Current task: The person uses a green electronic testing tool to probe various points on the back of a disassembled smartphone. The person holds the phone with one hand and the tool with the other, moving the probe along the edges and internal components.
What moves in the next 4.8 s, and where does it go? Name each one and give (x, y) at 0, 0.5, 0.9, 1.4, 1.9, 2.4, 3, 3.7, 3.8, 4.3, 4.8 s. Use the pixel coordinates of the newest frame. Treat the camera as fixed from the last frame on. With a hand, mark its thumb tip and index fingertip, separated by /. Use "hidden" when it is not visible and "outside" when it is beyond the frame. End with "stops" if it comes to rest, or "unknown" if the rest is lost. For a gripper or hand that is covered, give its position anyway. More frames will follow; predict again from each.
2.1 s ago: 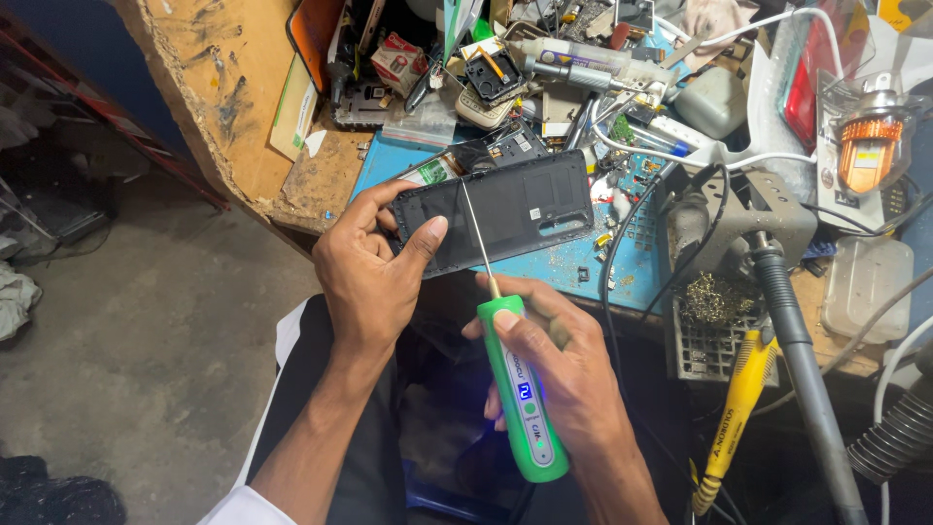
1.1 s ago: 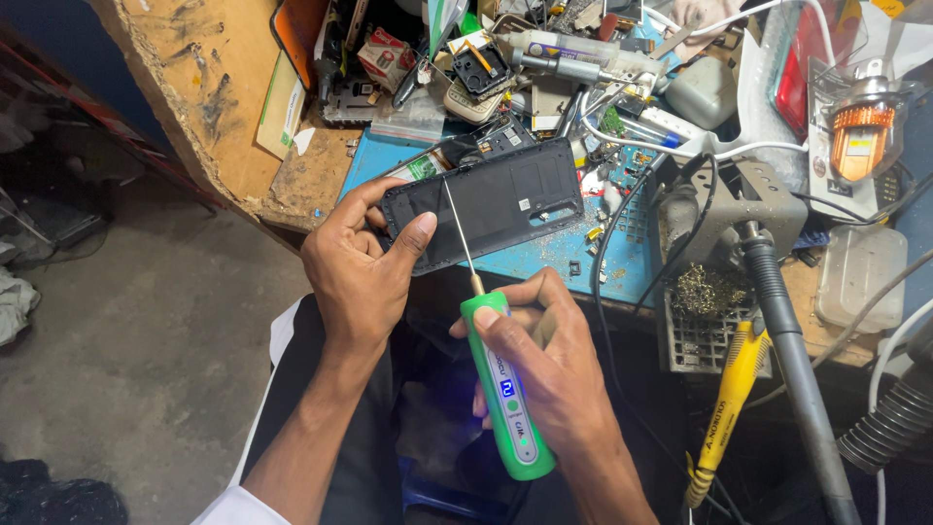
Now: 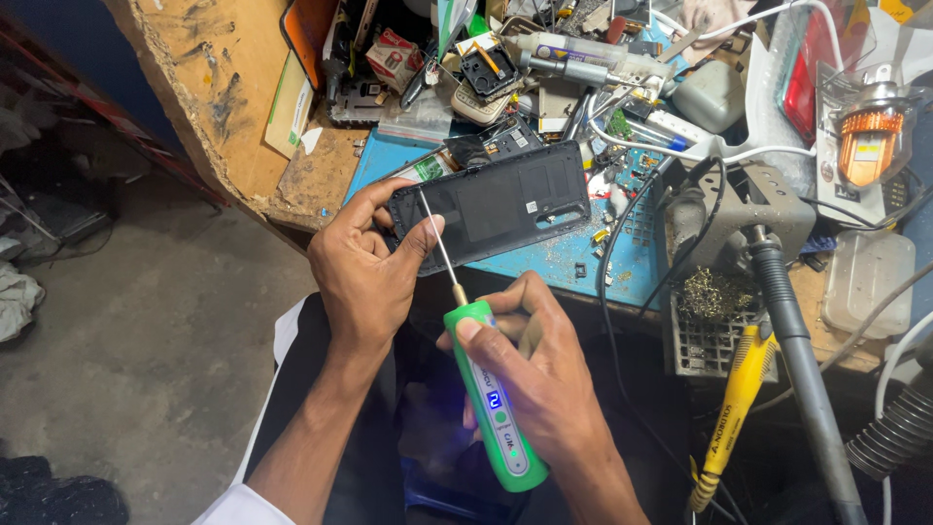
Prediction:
green electronic tool with metal probe: (493, 395) (477, 400) (475, 401) (476, 399) (473, 398) (475, 400) (482, 398) stops
right hand: (468, 324)/(488, 315) (451, 328)/(471, 321) (450, 329)/(470, 322) (450, 329)/(470, 322) (449, 326)/(471, 321) (450, 327)/(470, 320) (456, 325)/(474, 318) stops

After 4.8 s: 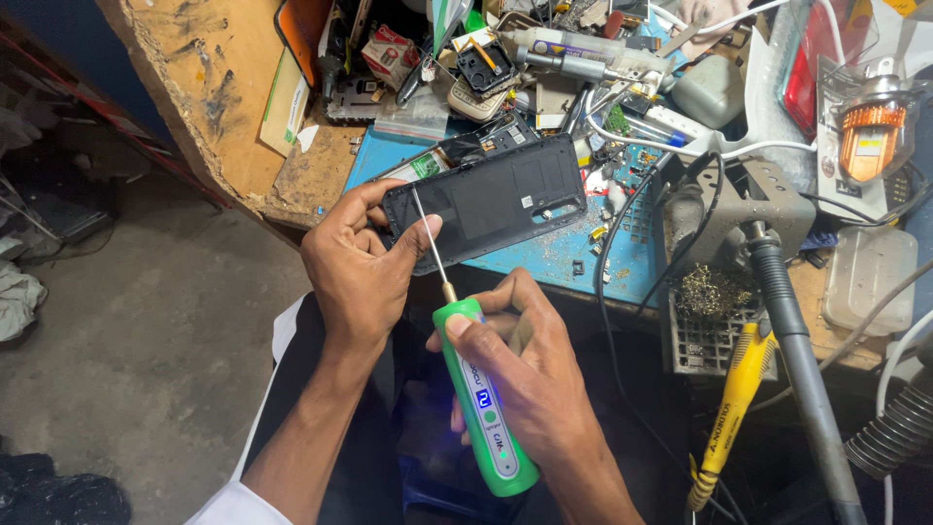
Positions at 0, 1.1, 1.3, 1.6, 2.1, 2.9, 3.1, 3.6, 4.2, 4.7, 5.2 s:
green electronic tool with metal probe: (483, 395) (484, 394) (487, 393) (482, 395) (470, 401) (480, 393) (481, 391) (506, 364) (495, 357) (501, 354) (501, 353)
left hand: (439, 219)/(404, 186) (440, 220)/(403, 185) (438, 220)/(403, 185) (439, 220)/(404, 184) (440, 222)/(403, 183) (437, 219)/(402, 185) (437, 218)/(402, 185) (439, 220)/(405, 175) (423, 187)/(416, 170) (415, 169)/(410, 176) (406, 163)/(406, 168)
right hand: (459, 319)/(478, 315) (462, 317)/(481, 312) (464, 313)/(485, 310) (458, 318)/(480, 312) (443, 325)/(464, 319) (458, 314)/(477, 312) (458, 313)/(478, 309) (491, 298)/(505, 271) (471, 299)/(484, 230) (476, 296)/(485, 230) (478, 297)/(482, 231)

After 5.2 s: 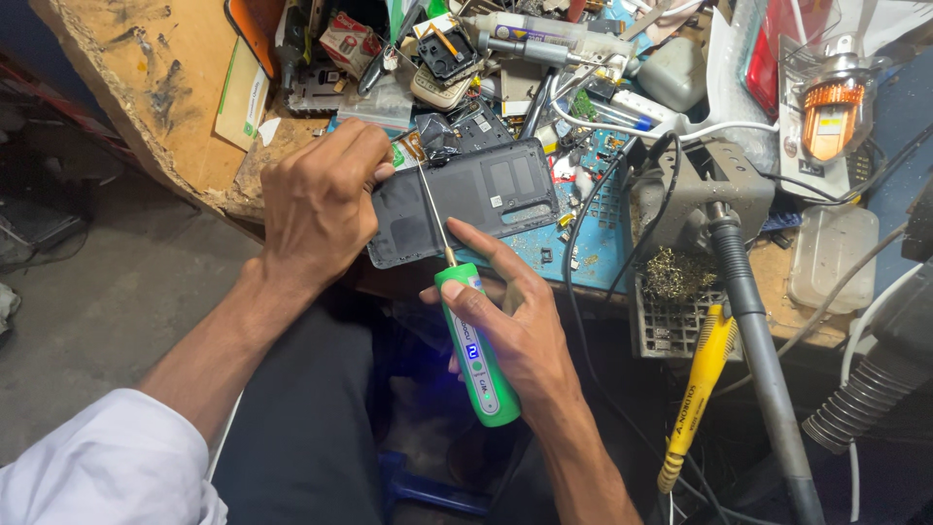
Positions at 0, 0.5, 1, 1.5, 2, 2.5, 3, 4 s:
left hand: (371, 157)/(371, 162) (357, 154)/(342, 162) (359, 183)/(354, 178) (349, 188)/(352, 176) (361, 180)/(352, 171) (338, 186)/(348, 179) (364, 154)/(357, 158) (378, 304)/(371, 277)

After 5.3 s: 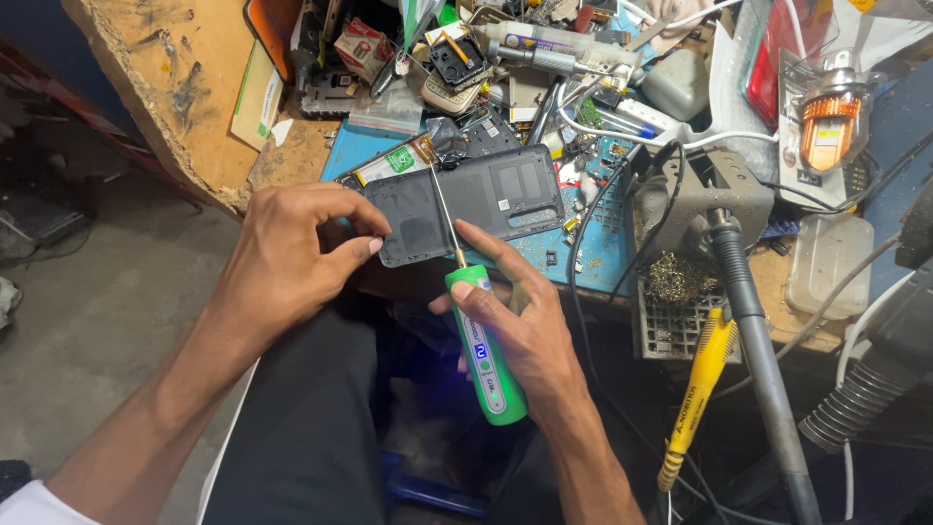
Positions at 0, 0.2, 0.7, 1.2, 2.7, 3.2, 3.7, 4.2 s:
green electronic tool with metal probe: (481, 347) (482, 347) (490, 352) (496, 351) (497, 399) stops
left hand: (377, 243)/(377, 222) (376, 232)/(365, 219) (387, 252)/(360, 214) (383, 240)/(372, 227) (385, 238)/(385, 217) (382, 235)/(383, 218) (384, 236)/(385, 223) (385, 237)/(387, 227)
right hand: (454, 287)/(460, 226) (455, 286)/(460, 227) (464, 293)/(467, 226) (470, 294)/(478, 225) (456, 338)/(466, 329) (453, 341)/(471, 331) stops

